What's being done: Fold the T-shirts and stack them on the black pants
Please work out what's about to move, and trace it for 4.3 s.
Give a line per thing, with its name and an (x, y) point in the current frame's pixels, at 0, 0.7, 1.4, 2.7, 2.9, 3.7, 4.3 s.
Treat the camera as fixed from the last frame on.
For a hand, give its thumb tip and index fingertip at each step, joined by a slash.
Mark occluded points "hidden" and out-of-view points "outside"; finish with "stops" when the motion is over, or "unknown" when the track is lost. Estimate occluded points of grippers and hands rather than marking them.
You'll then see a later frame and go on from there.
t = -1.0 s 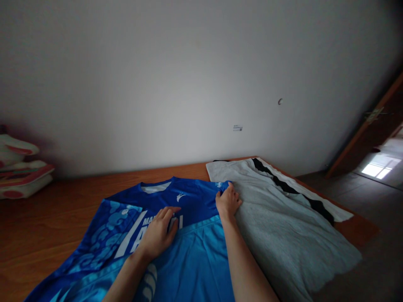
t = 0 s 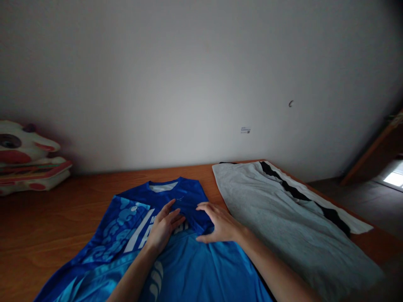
left hand: (178, 208)/(175, 199) (199, 239)/(191, 254) (188, 225)/(185, 210) (187, 224)/(185, 209) (180, 218)/(175, 204) (155, 215)/(148, 205) (161, 206)/(154, 198)
right hand: (198, 242)/(194, 211) (201, 223)/(202, 222) (201, 241)/(203, 231) (190, 193)/(190, 187) (187, 196)/(190, 188) (177, 211)/(183, 198) unknown

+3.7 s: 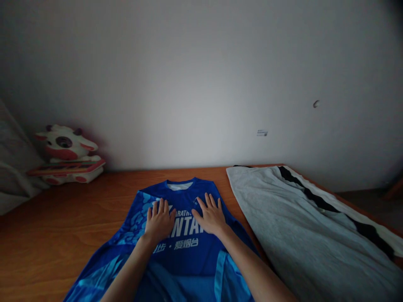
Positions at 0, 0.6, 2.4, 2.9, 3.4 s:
blue printed T-shirt: (178, 245) (178, 245) (178, 245) (178, 245) (180, 253)
left hand: (173, 211)/(166, 202) (177, 203)/(171, 195) unknown

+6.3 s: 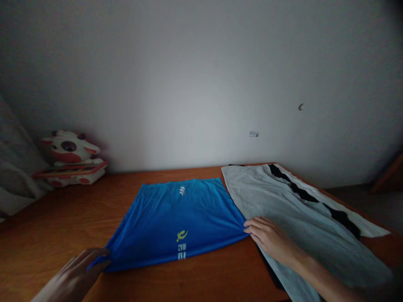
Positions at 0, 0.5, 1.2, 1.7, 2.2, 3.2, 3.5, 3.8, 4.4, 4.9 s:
blue printed T-shirt: (179, 221) (179, 237) stops
right hand: (253, 232)/(244, 236) (226, 232)/(223, 228) (200, 202)/(203, 194) (206, 197)/(210, 190) (208, 197)/(212, 190) (217, 194)/(217, 200) (218, 195)/(218, 200) (216, 186)/(215, 199) (214, 193)/(216, 202) (219, 199)/(219, 202)

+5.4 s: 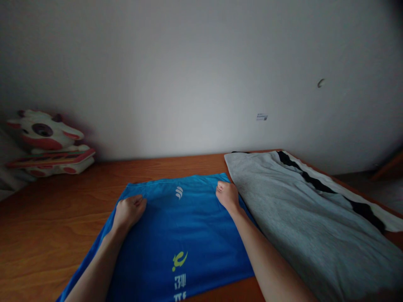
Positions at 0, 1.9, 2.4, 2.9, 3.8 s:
blue printed T-shirt: (177, 232) (192, 224) (228, 208) (305, 201) (312, 207)
right hand: (220, 188)/(221, 194) (214, 209)/(216, 202) (265, 201)/(265, 202) (323, 195)/(328, 195) (206, 189)/(212, 196)

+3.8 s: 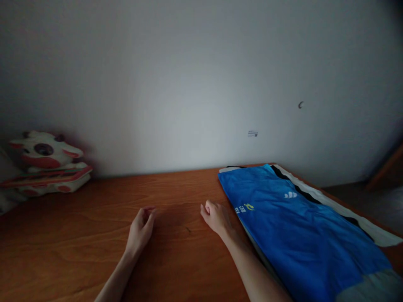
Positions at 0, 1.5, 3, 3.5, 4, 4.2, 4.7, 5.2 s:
blue printed T-shirt: (299, 222) (299, 222) (299, 222) (296, 222) (250, 218) (233, 225) (225, 220) (186, 218)
left hand: (158, 210)/(155, 209) (166, 226)/(157, 234) unknown
right hand: (203, 206)/(208, 214) (200, 214)/(209, 222) (255, 204)/(242, 202) (244, 197)/(238, 198) (187, 231)/(207, 245) (177, 253)/(207, 261) (196, 209)/(194, 213) (195, 220)/(194, 218)

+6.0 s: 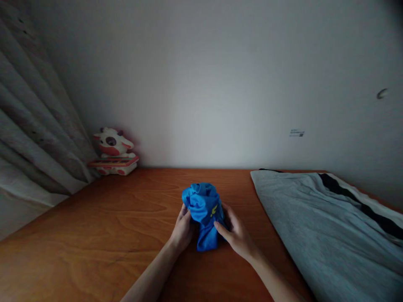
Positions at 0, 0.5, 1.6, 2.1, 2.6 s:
blue printed T-shirt: (203, 214) (195, 220) (116, 210) (119, 203) (119, 203)
left hand: (198, 205)/(197, 198) (195, 205)/(192, 200) (122, 215)/(125, 206) (185, 215)/(188, 209) (210, 217)/(211, 211)
right hand: (216, 221)/(215, 203) (217, 218)/(222, 208) (223, 214)/(224, 209) (266, 198)/(256, 199) (293, 199)/(273, 201)

